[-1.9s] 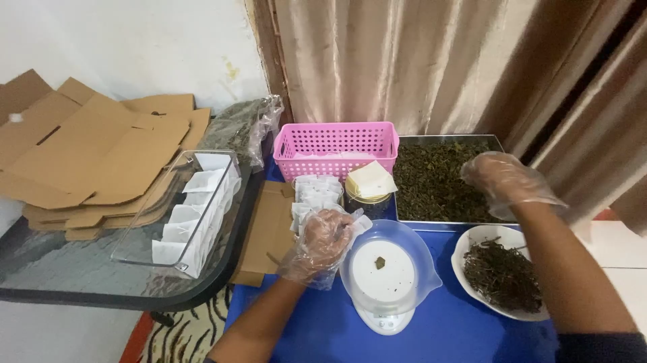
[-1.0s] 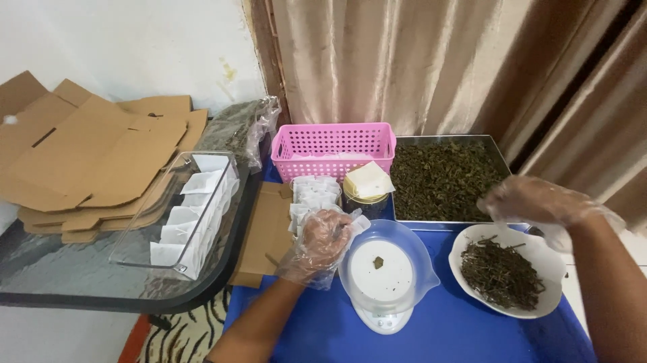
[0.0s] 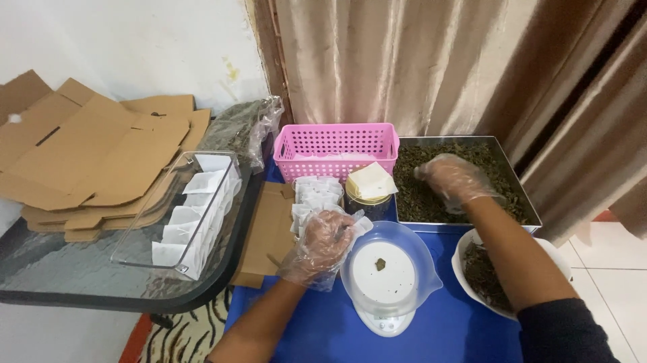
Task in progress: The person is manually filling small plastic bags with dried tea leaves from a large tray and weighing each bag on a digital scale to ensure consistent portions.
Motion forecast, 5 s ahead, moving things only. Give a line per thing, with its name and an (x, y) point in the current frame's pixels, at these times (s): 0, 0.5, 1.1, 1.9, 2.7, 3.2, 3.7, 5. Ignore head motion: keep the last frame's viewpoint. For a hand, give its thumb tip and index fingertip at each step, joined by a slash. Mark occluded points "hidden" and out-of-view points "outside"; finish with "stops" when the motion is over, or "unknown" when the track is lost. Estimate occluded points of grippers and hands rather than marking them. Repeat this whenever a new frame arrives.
right hand: (428, 175)/(429, 177) (425, 182)/(422, 184) (504, 238)/(506, 244) (432, 181)/(446, 174) (424, 191)/(421, 182) (485, 184)/(472, 169) (449, 193)/(438, 173) (440, 171)/(436, 165)

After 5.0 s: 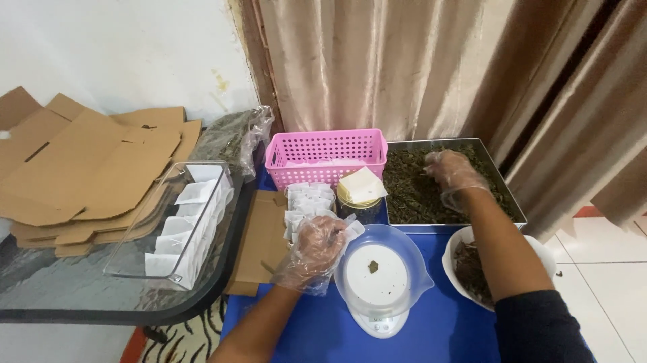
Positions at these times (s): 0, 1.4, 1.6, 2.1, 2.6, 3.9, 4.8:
small clump of dried tea leaves: (373, 267) (373, 267) (373, 267) (373, 267) (373, 267) (373, 267) (359, 235)
right hand: (427, 173)/(424, 167) (412, 170)/(418, 168) (441, 189)/(440, 194) (476, 195)/(481, 213) (432, 187)/(429, 185) (397, 261)/(396, 256) (368, 264)/(362, 266)

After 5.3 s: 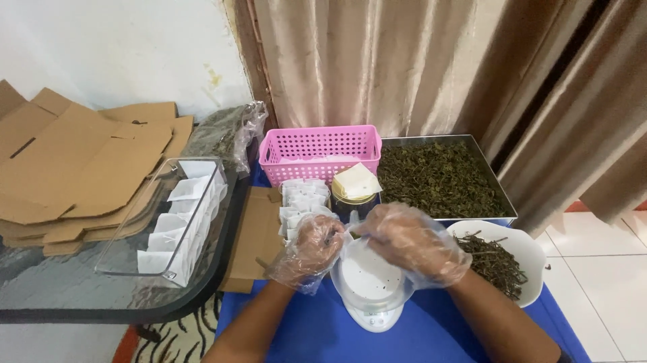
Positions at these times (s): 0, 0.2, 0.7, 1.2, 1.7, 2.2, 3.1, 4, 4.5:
right hand: (387, 250)/(372, 240) (384, 247)/(366, 231) (361, 244)/(360, 241) (364, 243)/(363, 242) (425, 188)/(422, 183) (414, 182)/(419, 183) (451, 166)/(447, 170) (434, 165)/(432, 162) (462, 200)/(467, 215)

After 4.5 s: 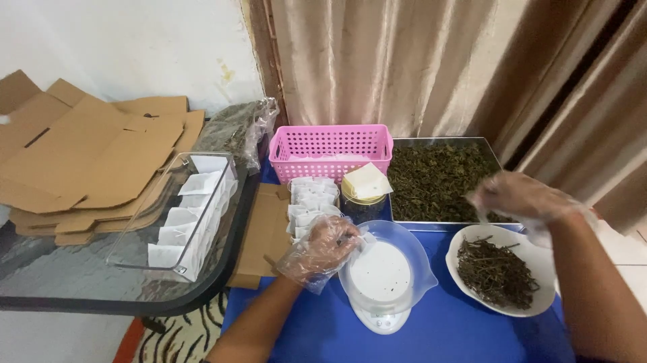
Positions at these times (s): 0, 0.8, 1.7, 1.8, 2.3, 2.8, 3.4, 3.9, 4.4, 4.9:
pinch of dried tea leaves: hidden hidden hidden hidden hidden hidden hidden (389, 226) (376, 239) hidden
right hand: (476, 205)/(482, 220) (437, 170)/(433, 172) (412, 177)/(412, 180) (408, 176)/(411, 177) (485, 215)/(488, 228) (484, 181)/(486, 199) (450, 173)/(451, 170) (392, 232)/(386, 230) (372, 235)/(366, 231) (380, 237)/(375, 234)

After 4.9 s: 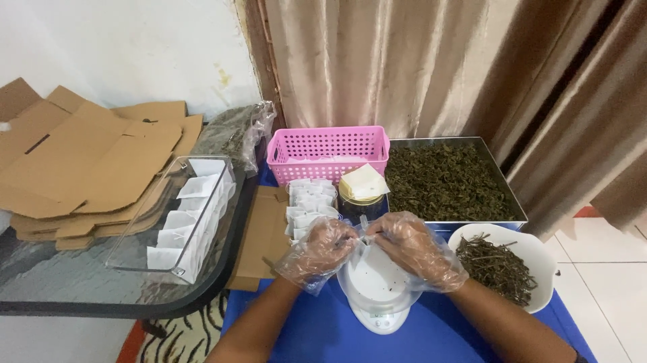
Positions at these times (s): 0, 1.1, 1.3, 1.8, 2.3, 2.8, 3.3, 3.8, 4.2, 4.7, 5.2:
right hand: (376, 238)/(372, 234) (370, 242)/(364, 239) (374, 242)/(371, 239) (363, 244)/(358, 242) (367, 246)/(361, 240) (376, 245)/(371, 242) (380, 236)/(375, 234) (366, 251)/(353, 239) (371, 250)/(360, 237) (371, 242)/(365, 234) (375, 242)/(369, 239)

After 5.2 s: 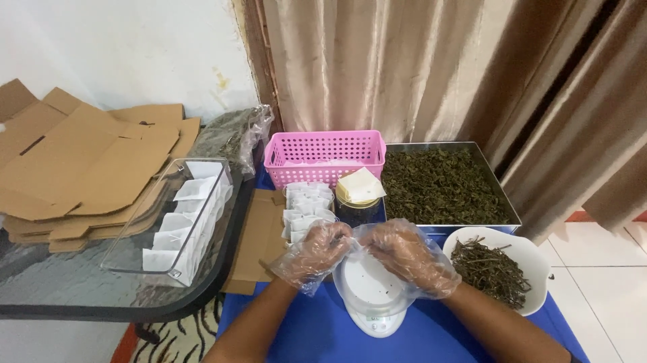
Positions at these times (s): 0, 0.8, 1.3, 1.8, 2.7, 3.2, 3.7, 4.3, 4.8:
left hand: (347, 240)/(352, 239) (352, 245)/(358, 244) (351, 243)/(356, 240) (353, 253)/(357, 240) (347, 246)/(353, 245) stops
right hand: (371, 245)/(365, 242) (365, 257)/(360, 257) (373, 263)/(370, 258) (371, 262)/(357, 246) (434, 200)/(431, 197) (456, 185)/(462, 187) (425, 195)/(423, 196) (402, 210)/(400, 212) (373, 246)/(372, 244)

